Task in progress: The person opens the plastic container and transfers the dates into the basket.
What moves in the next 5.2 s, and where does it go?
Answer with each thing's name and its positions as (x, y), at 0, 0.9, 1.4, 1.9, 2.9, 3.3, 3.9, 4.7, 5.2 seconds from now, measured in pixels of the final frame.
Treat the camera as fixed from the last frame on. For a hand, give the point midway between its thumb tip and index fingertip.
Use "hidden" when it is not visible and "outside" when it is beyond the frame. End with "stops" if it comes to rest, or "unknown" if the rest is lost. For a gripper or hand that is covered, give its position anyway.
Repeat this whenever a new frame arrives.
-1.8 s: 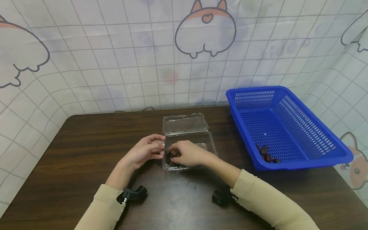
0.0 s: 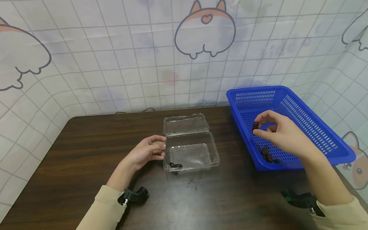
right hand: (250, 126) (210, 144) (191, 155) (189, 155) (185, 160) (182, 162) (179, 162) (177, 165) (176, 164)

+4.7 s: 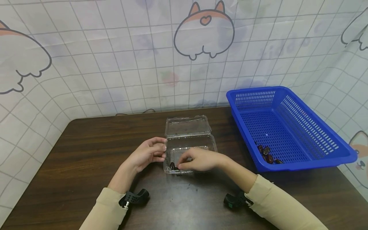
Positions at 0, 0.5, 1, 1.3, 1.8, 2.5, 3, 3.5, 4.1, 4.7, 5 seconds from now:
dark brown date: hidden hidden hidden hidden (177, 166) (175, 166) (183, 158) (192, 150) (206, 141) (221, 135) (226, 132)
right hand: (177, 166) (176, 165) (175, 166) (175, 166) (175, 167) (177, 165) (184, 156) (192, 148) (207, 140) (221, 135) (226, 132)

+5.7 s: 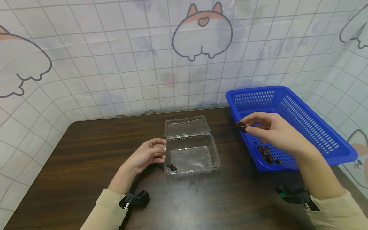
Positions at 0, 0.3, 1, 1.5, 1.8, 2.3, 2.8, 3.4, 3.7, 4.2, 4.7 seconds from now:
dark brown date: (241, 127) (249, 125) (260, 139) hidden hidden hidden hidden hidden hidden hidden hidden
dark brown date: (173, 167) (173, 167) (173, 167) (173, 167) (173, 167) (173, 167) (174, 166) (188, 154) (207, 146) (245, 130) hidden
right hand: (241, 125) (249, 124) (262, 129) (232, 131) (204, 145) (179, 159) (176, 166) (187, 153) (206, 146) (242, 131) unknown

